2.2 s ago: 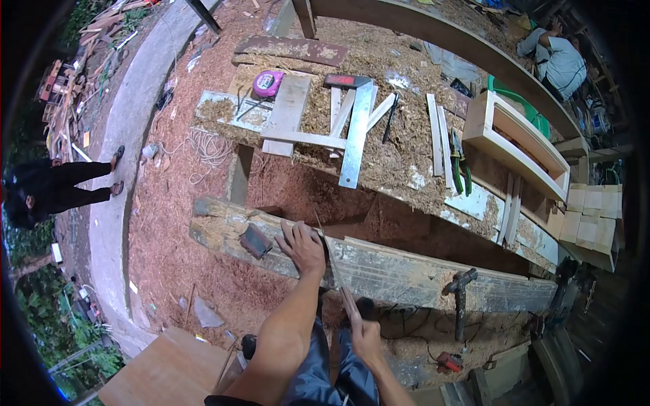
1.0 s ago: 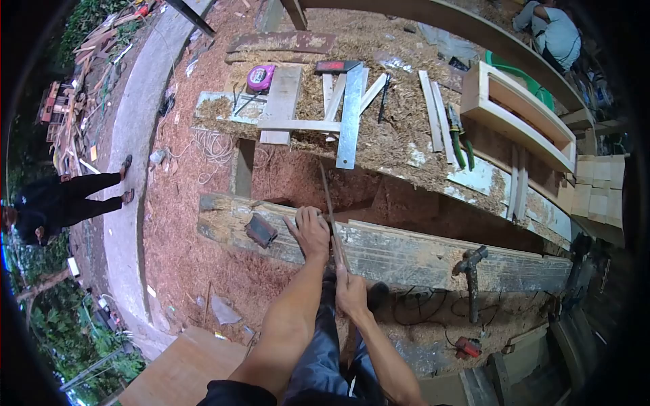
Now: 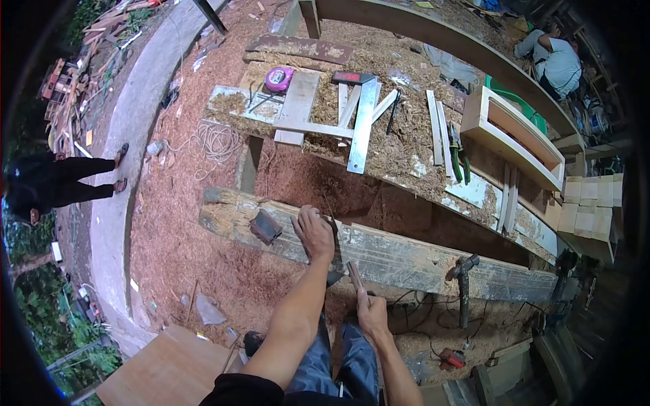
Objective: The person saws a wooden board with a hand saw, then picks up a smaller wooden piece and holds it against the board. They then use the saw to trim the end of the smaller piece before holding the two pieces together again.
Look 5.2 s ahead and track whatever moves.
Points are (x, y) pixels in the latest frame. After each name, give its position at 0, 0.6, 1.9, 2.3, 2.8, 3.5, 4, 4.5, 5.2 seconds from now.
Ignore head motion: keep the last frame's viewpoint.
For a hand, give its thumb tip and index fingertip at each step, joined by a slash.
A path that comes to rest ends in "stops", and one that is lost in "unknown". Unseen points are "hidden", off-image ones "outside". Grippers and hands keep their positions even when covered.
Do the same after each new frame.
hand saw with wooden handle: (345, 254) (347, 251) (341, 234) (332, 225) (331, 226) (357, 258) (358, 260) (362, 273) (345, 230)
left hand: (319, 218)/(315, 210) (307, 219)/(297, 210) (308, 218)/(301, 211) (307, 218)/(300, 212) (305, 217)/(298, 212) (309, 219)/(302, 211) (309, 219)/(301, 211) (310, 220)/(303, 212) (329, 217)/(325, 217)
right hand: (360, 289)/(363, 310) (369, 285)/(372, 295) (357, 259)/(357, 261) (342, 238)/(344, 244) (342, 238)/(344, 248) (381, 292)/(379, 292) (381, 293)/(378, 287) (383, 302)/(384, 313) (334, 280)/(347, 279)

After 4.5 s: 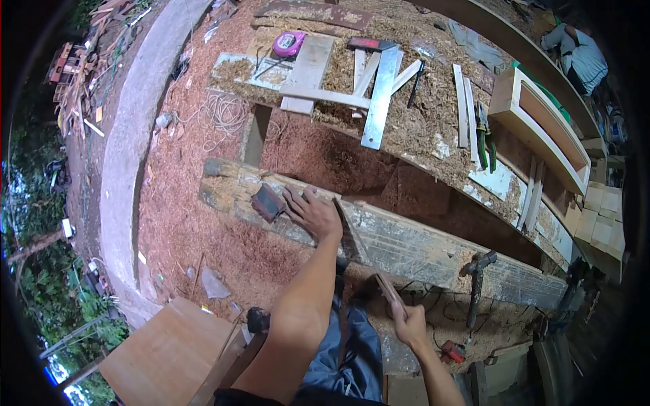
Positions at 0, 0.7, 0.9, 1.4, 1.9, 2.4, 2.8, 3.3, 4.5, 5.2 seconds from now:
hand saw with wooden handle: (370, 262) (355, 212) (355, 210) (363, 261) (377, 343) (426, 388) (434, 342) (430, 264) (390, 278) (399, 278)
thin pale wooden strip: hidden (336, 233) (331, 244) (301, 272) (240, 324) (270, 360) (269, 351) (345, 295) (345, 231) (362, 237)
left hand: (317, 198)/(309, 189) (338, 196)/(333, 195) (328, 193)/(322, 194) (238, 220)/(241, 217) (178, 284)/(181, 274) (212, 330)/(200, 311) (215, 342)/(199, 313) (325, 285)/(322, 277) (356, 227)/(340, 205) (384, 239)/(380, 213)
right hand: (390, 298)/(390, 308) (339, 267)/(353, 267) (339, 270)/(354, 265) (345, 312)/(357, 304) (343, 360)/(367, 374) (386, 395)/(415, 395) (392, 367)/(417, 367) (393, 323)/(408, 314) (387, 323)/(385, 330) (398, 316)/(392, 323)

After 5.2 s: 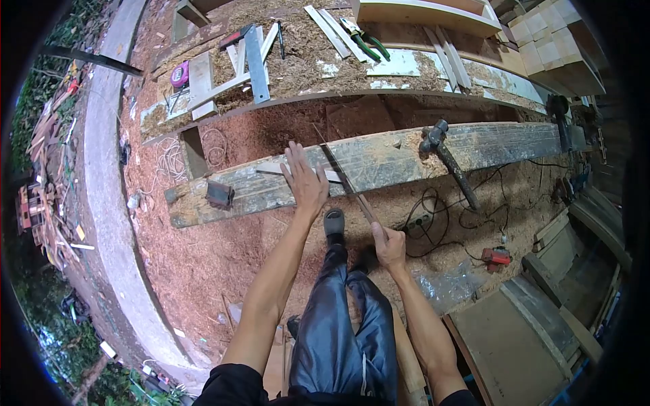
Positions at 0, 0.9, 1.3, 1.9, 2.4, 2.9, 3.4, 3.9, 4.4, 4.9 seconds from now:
hand saw with wooden handle: (352, 188) (348, 185) (344, 189) (349, 192) (344, 191) (346, 193) (356, 208) (361, 217) (360, 215) (358, 212)
left hand: (319, 164)/(300, 144) (331, 177)/(286, 166) (330, 183)/(286, 167) (330, 181)/(287, 167) (320, 180)/(290, 166) stops
right hand: (375, 223)/(379, 237) (371, 225)/(377, 239) (369, 229)/(374, 240) (375, 231)/(379, 246) (369, 232)/(372, 246) (370, 238)/(373, 250) (379, 250)/(381, 260) (383, 258)/(385, 268) stops

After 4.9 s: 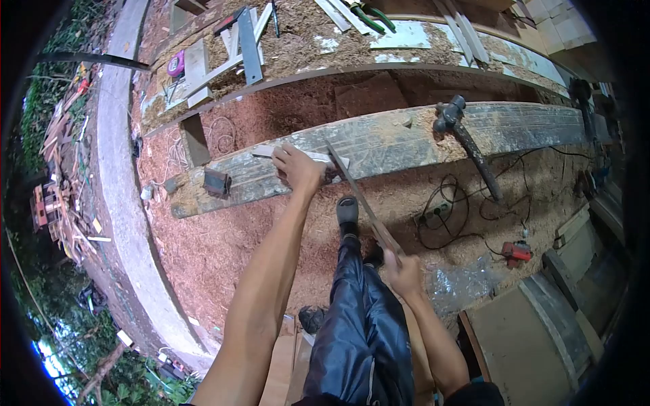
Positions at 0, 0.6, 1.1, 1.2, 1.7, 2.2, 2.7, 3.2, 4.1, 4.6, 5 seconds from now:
hand saw with wooden handle: (363, 201) (350, 181) (382, 187) (380, 184) (381, 184) (334, 164) (343, 157) (345, 157) (357, 164) (353, 163) (303, 131)
thin pale wooden strip: (301, 156) (300, 156) (301, 157) (301, 157) (285, 160) (271, 154) (266, 158) (262, 159) (265, 159) (264, 159) (258, 149)
left hand: (321, 165)/(287, 149) (319, 162)/(287, 148) (333, 164)/(287, 150) (321, 160)/(285, 155) (299, 129)/(285, 126) (271, 122)/(268, 122) (262, 131)/(255, 128) (265, 131)/(266, 129) (267, 129)/(268, 133) (267, 131)/(268, 134) (259, 126)/(253, 121)
right hand: (386, 252)/(391, 263) (375, 227)/(381, 239) (411, 233)/(417, 246) (412, 238)/(417, 251) (400, 241)/(411, 248) (367, 203)/(380, 212) (394, 188)/(407, 195) (387, 181)/(406, 193) (401, 194)/(405, 202) (398, 196)/(407, 206) (337, 151)/(353, 167)

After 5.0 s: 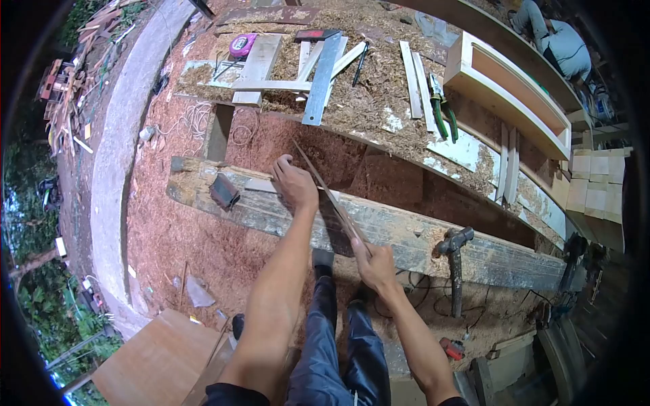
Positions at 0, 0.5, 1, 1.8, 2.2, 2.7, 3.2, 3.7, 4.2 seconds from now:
hand saw with wooden handle: (333, 203) (330, 199) (336, 210) (339, 214) (335, 204) (346, 223) (354, 239) (356, 238) (340, 213)
left hand: (292, 166)/(289, 159) (280, 174)/(255, 177) (280, 180)/(252, 182) (281, 181)/(254, 182) unknown
right hand: (353, 241)/(358, 255) (352, 237)/(359, 254) (358, 252)/(366, 268) (360, 255)/(362, 260) (352, 240)/(358, 255) (368, 270)/(369, 278) (376, 283)/(376, 291) (381, 275)/(377, 285) (360, 248)/(362, 259)

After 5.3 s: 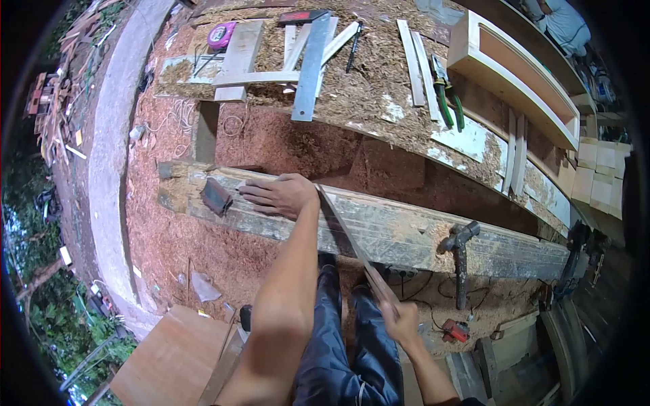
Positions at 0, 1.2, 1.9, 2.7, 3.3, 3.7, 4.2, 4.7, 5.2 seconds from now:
hand saw with wooden handle: (357, 252) (343, 248) (341, 239) (390, 221) (391, 249) stops
thin pale wooden strip: (276, 193) (279, 188) (281, 188) (286, 226) (254, 259) (191, 271) (147, 290) (79, 241) (42, 305)
left hand: (276, 178)/(245, 181) (285, 182)/(256, 177) (280, 180)/(252, 176) (254, 193)/(241, 185) (223, 201)/(192, 164) (145, 186)/(136, 150) (53, 200)/(60, 119) (45, 134)/(87, 112) unknown
right hand: (381, 304)/(383, 305) (365, 297)/(362, 302) (356, 291)/(359, 302) (402, 281)/(415, 276) (327, 353)/(329, 332) (296, 399)/(292, 376) (338, 399)/(296, 358) outside outside

